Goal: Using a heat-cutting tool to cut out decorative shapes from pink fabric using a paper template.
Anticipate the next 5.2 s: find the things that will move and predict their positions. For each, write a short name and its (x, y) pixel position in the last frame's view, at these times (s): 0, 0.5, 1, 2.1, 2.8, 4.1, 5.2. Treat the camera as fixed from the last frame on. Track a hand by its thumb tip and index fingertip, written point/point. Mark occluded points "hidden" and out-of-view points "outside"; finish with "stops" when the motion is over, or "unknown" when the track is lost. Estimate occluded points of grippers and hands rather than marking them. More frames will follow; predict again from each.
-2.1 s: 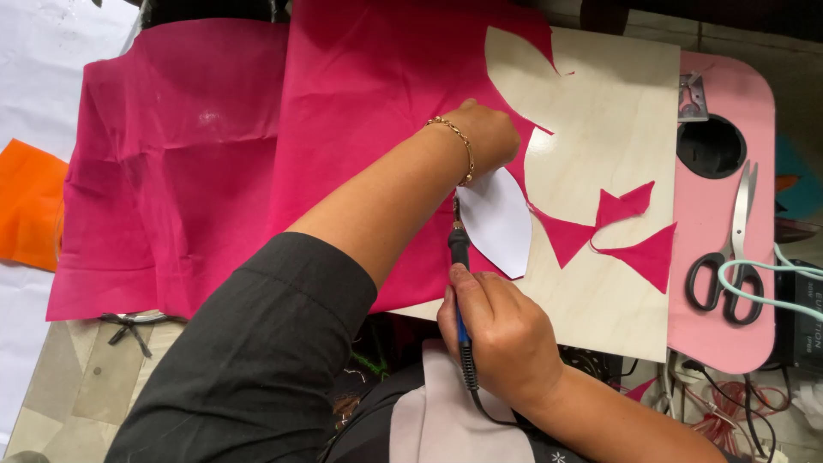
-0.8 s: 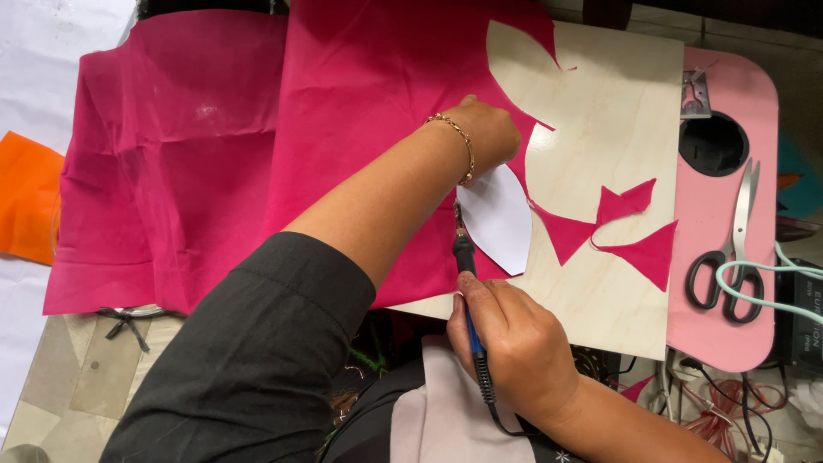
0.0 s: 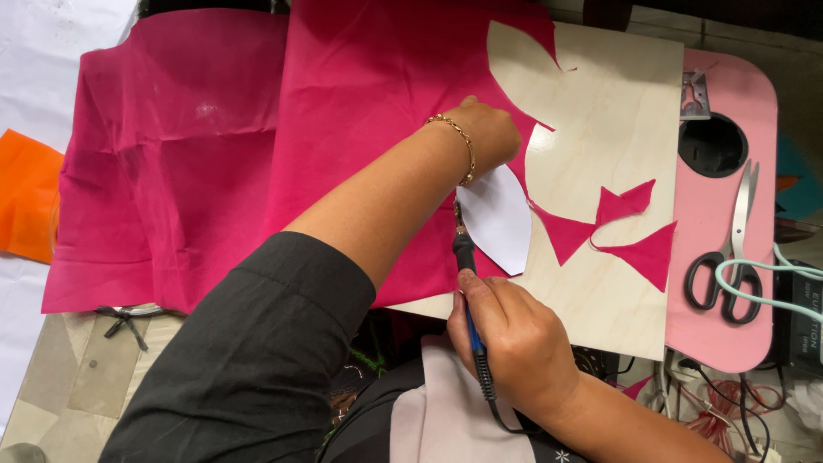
blue and black soldering iron: (469, 305) (477, 308) (484, 310) (492, 311) (495, 317) (507, 320) (514, 328)
left hand: (455, 160)/(472, 166) (458, 166)/(472, 166) (456, 166)/(473, 167) (455, 165)/(475, 169) (452, 169)/(472, 169) (456, 194)/(480, 183) (454, 207)/(481, 184)
right hand: (464, 292)/(465, 277) (470, 299)/(470, 279) (478, 301)/(476, 282) (488, 305)/(482, 287) (493, 310)/(487, 293) (503, 316)/(497, 300) (510, 325)/(504, 309)

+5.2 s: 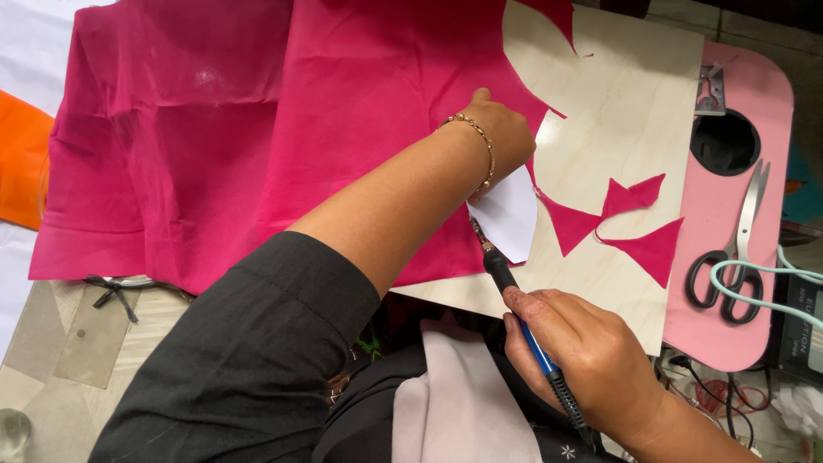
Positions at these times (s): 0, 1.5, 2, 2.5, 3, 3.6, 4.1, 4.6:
blue and black soldering iron: (518, 316) (522, 319) (528, 323) (532, 327) (516, 313) (542, 323) (559, 318) (563, 322)
left hand: (459, 192)/(488, 171) (459, 189)/(488, 173) (466, 202)/(488, 175) (468, 208)/(491, 174) (470, 207)/(490, 175) (471, 208)/(492, 176) (470, 205)/(490, 176) (476, 216)/(494, 175)
right hand: (514, 314)/(509, 297) (518, 317)/(513, 300) (525, 318)/(520, 304) (527, 324)/(521, 307) (512, 304)/(509, 289) (539, 319)/(531, 306) (551, 318)/(546, 306) (559, 322)/(554, 308)

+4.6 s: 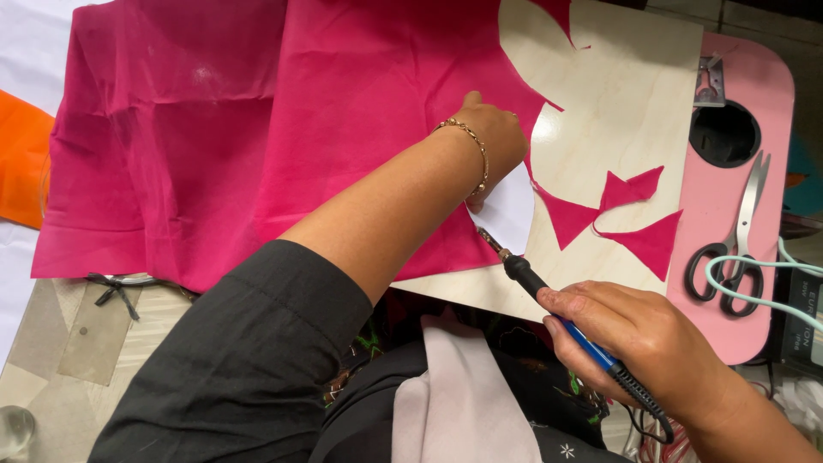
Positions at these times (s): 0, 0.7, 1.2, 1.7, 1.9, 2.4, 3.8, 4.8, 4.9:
blue and black soldering iron: (556, 315) (568, 318) (557, 314) (568, 319) (573, 321) (582, 326) stops
left hand: (472, 211)/(490, 170) (476, 223)/(494, 171) (477, 216)/(491, 173) (478, 221)/(494, 174) (477, 220)/(495, 173) (482, 224)/(494, 174) stops
right hand: (552, 315)/(547, 301) (560, 322)/(553, 305) (552, 315)/(547, 301) (560, 322)/(556, 304) (566, 325)/(561, 304) (572, 329)/(566, 311) (573, 330)/(570, 312) (577, 338)/(574, 316) (578, 337)/(575, 316)

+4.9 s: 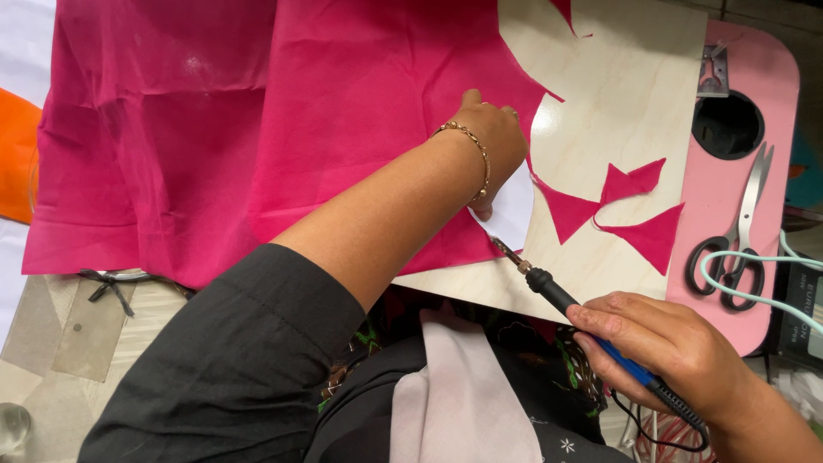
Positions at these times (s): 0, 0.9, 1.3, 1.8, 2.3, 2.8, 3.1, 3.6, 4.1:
blue and black soldering iron: (586, 328) (595, 333) (598, 333) (601, 334) (605, 336) (607, 339) (610, 340) stops
left hand: (483, 222)/(491, 168) (489, 227)/(494, 171) (492, 231)/(491, 173) (493, 232)/(491, 173) (494, 234)/(491, 175) (499, 237)/(490, 176) stops
right hand: (579, 334)/(577, 312) (589, 340)/(582, 316) (593, 344)/(586, 318) (596, 344)/(592, 320) (601, 350)/(595, 323) (604, 352)/(599, 325) (607, 354)/(601, 327) (609, 356)/(601, 327) (612, 358)/(606, 331)

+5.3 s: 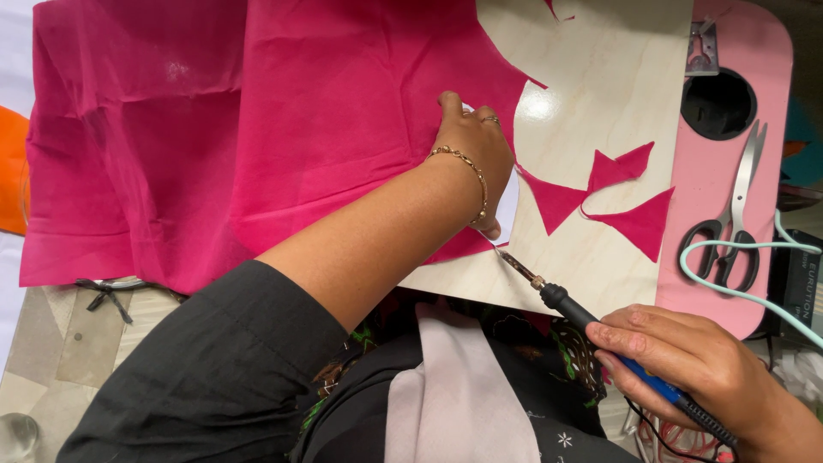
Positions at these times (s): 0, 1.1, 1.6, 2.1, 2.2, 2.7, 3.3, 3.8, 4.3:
blue and black soldering iron: (606, 342) (614, 347) (669, 331) (653, 264) (657, 238) (630, 47) outside outside outside
left hand: (494, 240)/(484, 161) (495, 240)/(484, 162) (491, 234)/(480, 173) (536, 231)/(493, 163) (537, 233)/(494, 158) (538, 240)/(494, 155) (538, 245)/(491, 153) stops
right hand: (605, 358)/(596, 329) (612, 361)/(602, 333) (658, 339)/(665, 319) (647, 281)/(660, 249) (634, 248)/(665, 218) (630, 36)/(627, 33) outside (491, 11)/(504, 6) (468, 19)/(489, 7)

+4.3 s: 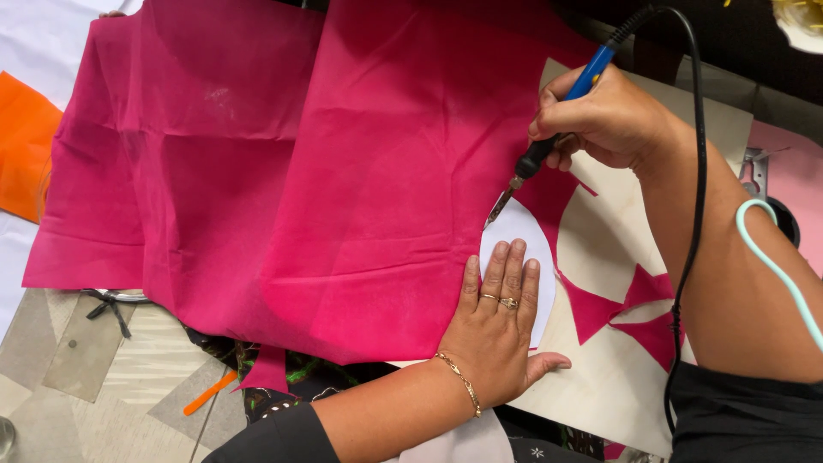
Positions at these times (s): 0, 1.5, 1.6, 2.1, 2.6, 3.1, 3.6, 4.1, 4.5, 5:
blue and black soldering iron: (558, 121) (558, 115) (559, 114) (560, 113) (562, 112) (570, 109) (576, 105) (582, 101) (587, 99) (592, 96)
left hand: (572, 364)/(534, 261) (572, 364)/(536, 259) (572, 364)/(536, 259) (552, 284)/(532, 242) (526, 267)/(529, 240) (547, 273)/(530, 241) (546, 284)/(529, 235) (550, 294)/(525, 227) stops
right hand: (536, 134)/(560, 130) (533, 129)/(558, 124) (534, 127)/(556, 125) (535, 128)/(560, 124) (536, 128)/(559, 124) (544, 121)/(564, 121) (548, 118)/(571, 118) (552, 115)/(577, 114) (557, 111)/(582, 110) (563, 106)/(589, 105)

